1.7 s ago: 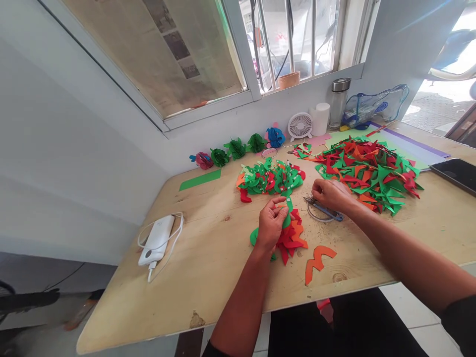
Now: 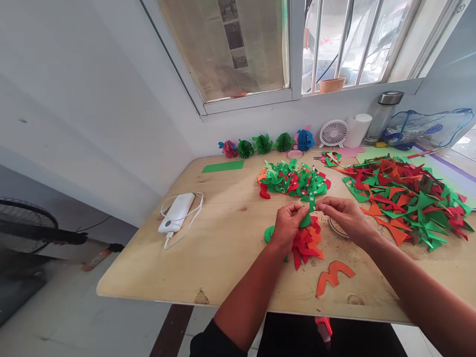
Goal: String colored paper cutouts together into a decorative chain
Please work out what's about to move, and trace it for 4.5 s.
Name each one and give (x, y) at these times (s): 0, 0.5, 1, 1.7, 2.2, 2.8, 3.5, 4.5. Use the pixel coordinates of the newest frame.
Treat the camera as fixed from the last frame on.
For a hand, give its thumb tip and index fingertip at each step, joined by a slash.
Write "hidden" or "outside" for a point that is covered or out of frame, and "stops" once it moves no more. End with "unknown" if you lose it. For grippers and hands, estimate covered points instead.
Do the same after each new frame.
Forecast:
left hand: (312, 206)/(308, 213) (315, 211)/(313, 215) (316, 212)/(313, 217) (315, 212)/(313, 217) (316, 217)/(314, 217) (316, 218)/(317, 217) (313, 216)/(314, 217) (320, 215)/(313, 219)

